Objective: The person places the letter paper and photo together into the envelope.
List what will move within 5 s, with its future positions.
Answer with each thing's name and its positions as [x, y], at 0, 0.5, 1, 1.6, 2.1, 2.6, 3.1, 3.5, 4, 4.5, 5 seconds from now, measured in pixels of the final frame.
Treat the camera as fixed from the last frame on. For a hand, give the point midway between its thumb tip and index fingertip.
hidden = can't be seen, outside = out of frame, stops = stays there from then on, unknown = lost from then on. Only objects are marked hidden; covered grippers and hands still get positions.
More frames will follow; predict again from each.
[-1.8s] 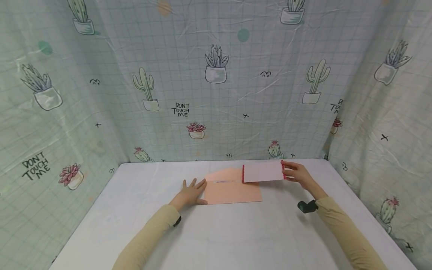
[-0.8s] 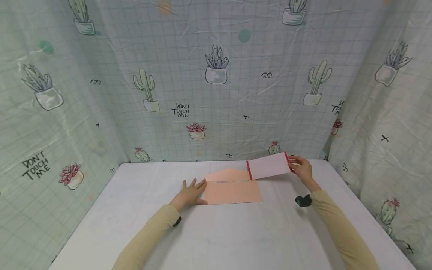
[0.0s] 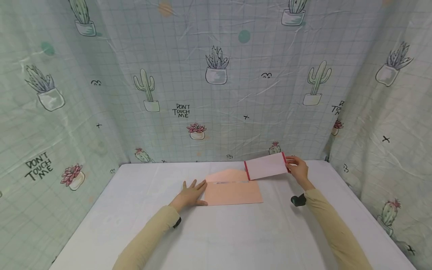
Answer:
folded white letter paper with red edges: [267, 167] [262, 169] [257, 169] [253, 170] [248, 171] [242, 173] [238, 173] [237, 174] [234, 174] stops
right hand: [286, 161] [280, 164] [275, 162] [270, 163] [265, 166] [259, 166] [255, 167] [254, 168] [251, 168] [248, 169] [248, 170]

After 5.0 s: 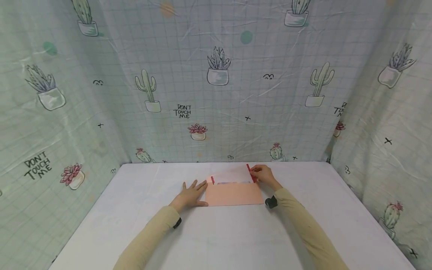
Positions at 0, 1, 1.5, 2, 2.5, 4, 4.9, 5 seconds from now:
right hand: [249, 172] [248, 178] [250, 179] [243, 178] [232, 179] [225, 181] [226, 186] [226, 185]

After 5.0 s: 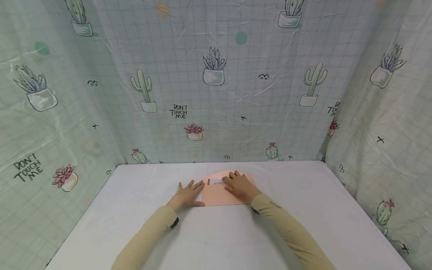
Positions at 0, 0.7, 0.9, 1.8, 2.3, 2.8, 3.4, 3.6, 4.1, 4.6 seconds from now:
right hand: [222, 185] [214, 188] [212, 188] [210, 191] [207, 190] [206, 191] [206, 191] [208, 191] [217, 193] [225, 197]

